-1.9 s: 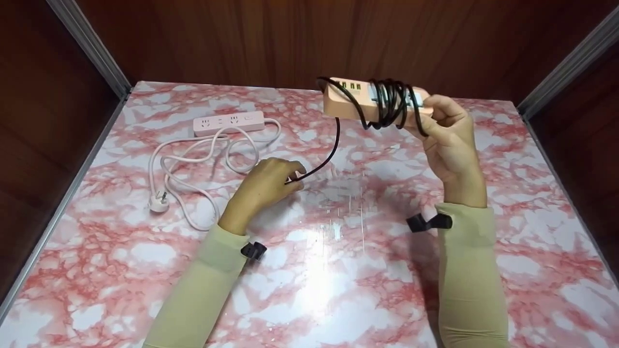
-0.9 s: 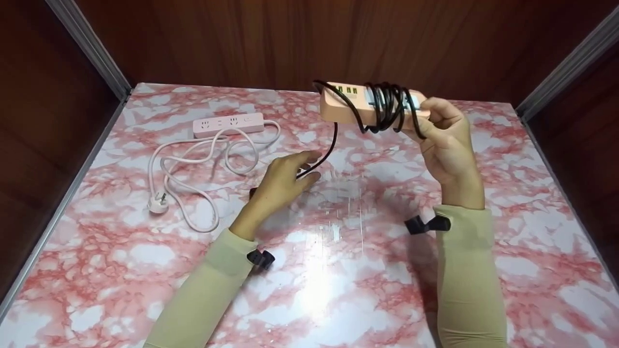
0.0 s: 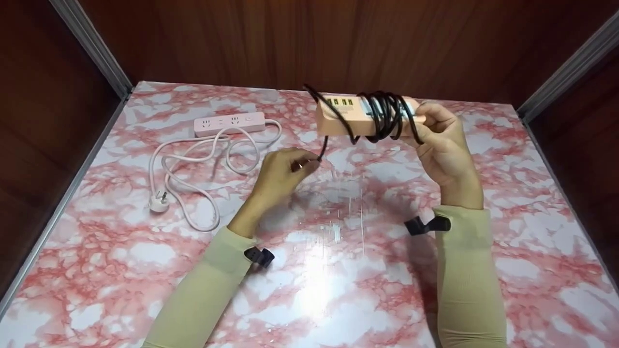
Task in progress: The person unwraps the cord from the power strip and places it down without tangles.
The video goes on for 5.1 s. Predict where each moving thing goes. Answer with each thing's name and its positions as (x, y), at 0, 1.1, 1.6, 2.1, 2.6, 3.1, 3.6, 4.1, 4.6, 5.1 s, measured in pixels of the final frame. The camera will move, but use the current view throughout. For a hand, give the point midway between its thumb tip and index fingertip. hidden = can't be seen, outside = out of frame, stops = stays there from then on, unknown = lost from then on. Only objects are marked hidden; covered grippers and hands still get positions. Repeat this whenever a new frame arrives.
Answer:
orange power strip with black cord: (369, 116) (376, 110) (386, 102) (388, 102) (388, 103) (385, 104) (385, 104) (385, 104) (386, 106) (391, 112)
left hand: (324, 159) (297, 130) (301, 142) (298, 179) (289, 207) (296, 207) (343, 176) (368, 161) (370, 159) (359, 157)
right hand: (416, 117) (417, 111) (427, 106) (430, 106) (431, 106) (428, 107) (429, 107) (428, 107) (430, 108) (437, 114)

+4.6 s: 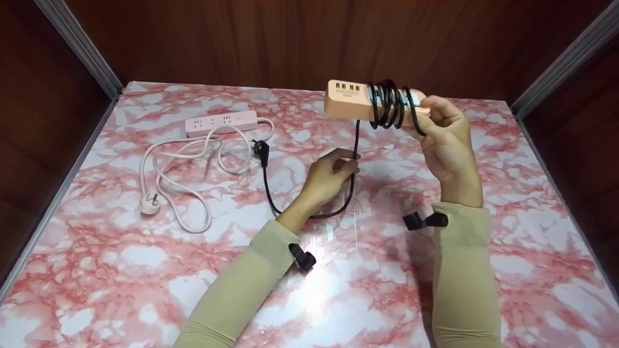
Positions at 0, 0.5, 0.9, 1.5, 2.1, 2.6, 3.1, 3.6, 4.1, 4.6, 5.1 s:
orange power strip with black cord: (377, 104) (382, 111) (392, 126) (393, 143) (403, 123) (412, 116) (412, 117) (402, 122) (399, 124) (393, 128) (393, 128)
left hand: (362, 157) (352, 156) (349, 151) (333, 134) (337, 125) (337, 158) (320, 188) (297, 187) (330, 175) (343, 162) (334, 159)
right hand: (421, 105) (428, 112) (438, 125) (434, 144) (441, 131) (451, 126) (453, 126) (444, 129) (442, 130) (435, 132) (436, 132)

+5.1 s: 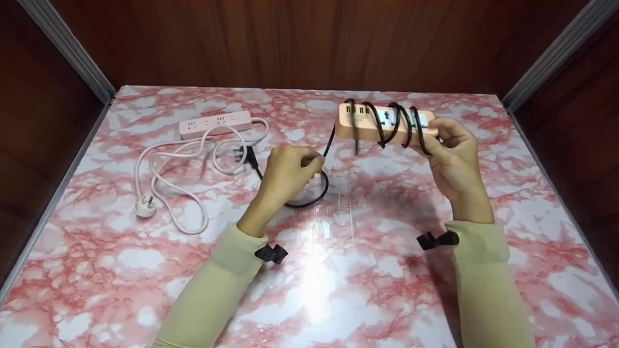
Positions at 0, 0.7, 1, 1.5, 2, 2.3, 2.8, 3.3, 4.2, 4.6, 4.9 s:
left hand: (328, 156) (319, 132) (318, 128) (323, 142) (303, 175) (286, 188) (278, 191) (309, 159) (342, 172) (338, 165) (332, 157)

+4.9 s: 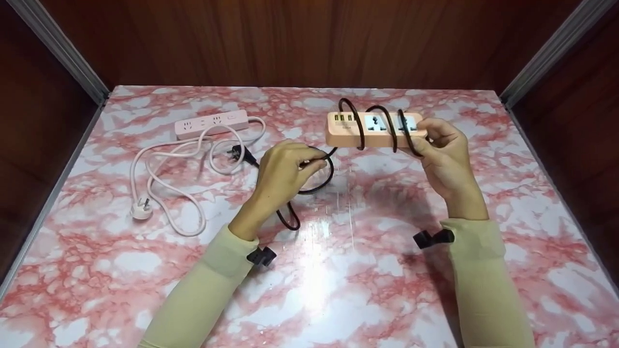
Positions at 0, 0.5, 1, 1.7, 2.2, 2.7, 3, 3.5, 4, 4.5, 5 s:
orange power strip with black cord: (375, 129) (373, 133) (375, 128) (388, 116) (389, 113) (385, 114) (384, 116) (382, 117) stops
left hand: (331, 156) (318, 139) (314, 129) (334, 165) (319, 198) (299, 205) (307, 206) (353, 178) (370, 191) (363, 184) (352, 174)
right hand: (417, 130) (415, 133) (414, 130) (422, 122) (427, 119) (424, 121) (422, 122) (421, 122) (414, 124) (416, 124) (420, 125)

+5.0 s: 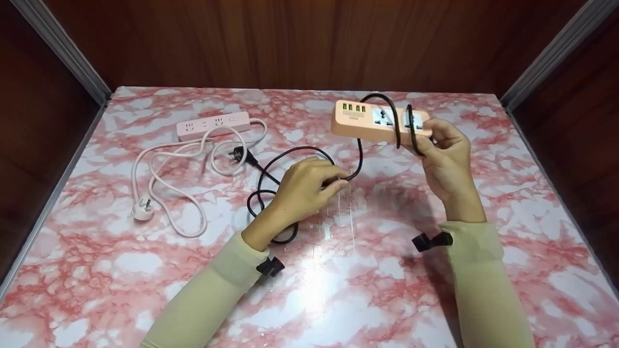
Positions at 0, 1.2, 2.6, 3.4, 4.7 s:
orange power strip with black cord: (380, 121) (374, 134) (376, 129) stops
left hand: (354, 176) (315, 135) (312, 159) (296, 168) (335, 182)

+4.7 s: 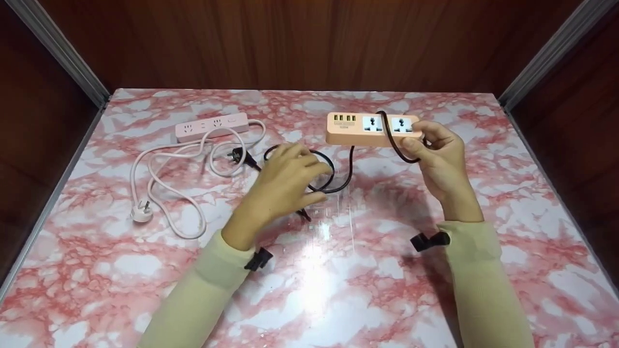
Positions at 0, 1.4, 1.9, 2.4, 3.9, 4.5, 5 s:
orange power strip with black cord: (373, 129) (375, 128) (375, 129) (373, 133) (384, 128) (386, 129) (382, 130)
left hand: (335, 182) (336, 177) (324, 160) (311, 141) (313, 141) (320, 175) (330, 194)

